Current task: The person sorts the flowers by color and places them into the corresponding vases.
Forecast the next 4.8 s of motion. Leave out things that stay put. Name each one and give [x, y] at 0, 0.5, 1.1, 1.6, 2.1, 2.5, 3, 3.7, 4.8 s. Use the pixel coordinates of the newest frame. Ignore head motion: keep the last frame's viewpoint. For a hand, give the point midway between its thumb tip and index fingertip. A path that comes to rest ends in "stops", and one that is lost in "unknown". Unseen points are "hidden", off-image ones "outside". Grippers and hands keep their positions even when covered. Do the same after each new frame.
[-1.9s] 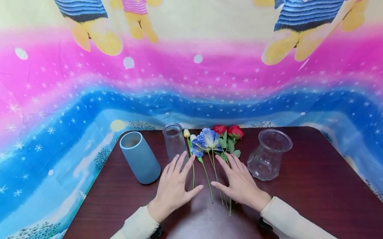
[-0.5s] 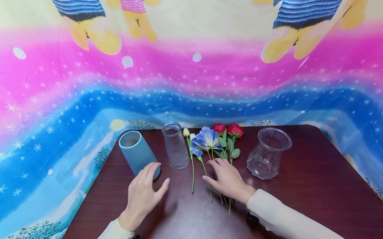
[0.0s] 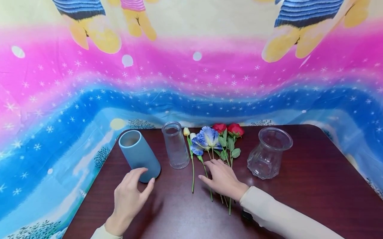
left hand: [151, 175] [118, 158] [116, 141] [121, 137] stops
right hand: [204, 171] [201, 170] [201, 171] [199, 170] [198, 171] [196, 172] [195, 170] [195, 169] [198, 168]

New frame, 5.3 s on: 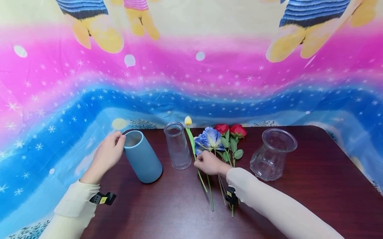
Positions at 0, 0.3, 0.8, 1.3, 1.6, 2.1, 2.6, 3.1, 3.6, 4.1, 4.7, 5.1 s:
yellow tulip: [194, 149] [195, 145] [198, 135] [199, 127] [195, 119] [184, 109] [173, 101] [163, 95] [157, 93] [162, 93] [160, 108] [156, 112]
right hand: [202, 165] [203, 163] [203, 156] [201, 149] [194, 145] [180, 135] [166, 128] [154, 120] [146, 116] [146, 116] [144, 127] [142, 132]

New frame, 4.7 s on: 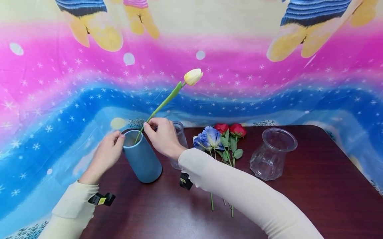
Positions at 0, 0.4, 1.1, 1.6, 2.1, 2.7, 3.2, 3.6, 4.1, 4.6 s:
yellow tulip: [160, 108] [156, 111] [154, 121] [151, 121] [150, 121] [147, 126] stops
right hand: [144, 127] [142, 131] [142, 143] [145, 140] [145, 134] [144, 141] [155, 154] [179, 158] [206, 156] [213, 157]

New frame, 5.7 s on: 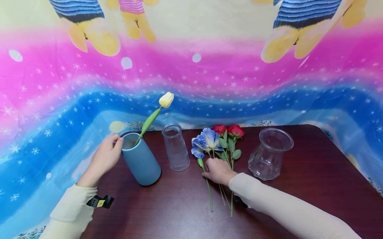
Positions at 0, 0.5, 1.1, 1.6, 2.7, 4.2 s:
white tulip: [203, 167] [203, 167] [203, 168] [202, 167] [201, 162] [199, 147]
right hand: [208, 175] [208, 174] [209, 174] [209, 173] [206, 167] [199, 153]

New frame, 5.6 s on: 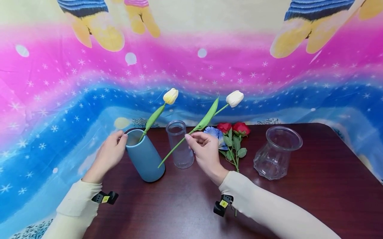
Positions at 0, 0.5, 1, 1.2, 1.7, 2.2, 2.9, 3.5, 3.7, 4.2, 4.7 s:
white tulip: [195, 129] [188, 121] [181, 110] [176, 109] [163, 113] [154, 118] [147, 124] [143, 127] [144, 127] [143, 132] [143, 132]
right hand: [188, 137] [180, 128] [173, 116] [168, 115] [156, 119] [150, 125] [142, 133] [139, 139] [140, 140] [145, 143] [161, 143]

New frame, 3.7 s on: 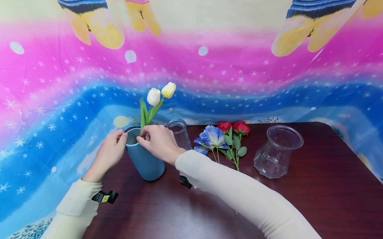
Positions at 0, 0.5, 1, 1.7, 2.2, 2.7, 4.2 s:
right hand: [140, 139] [145, 142] [161, 142] [180, 143] [194, 146] [208, 149] [221, 151]

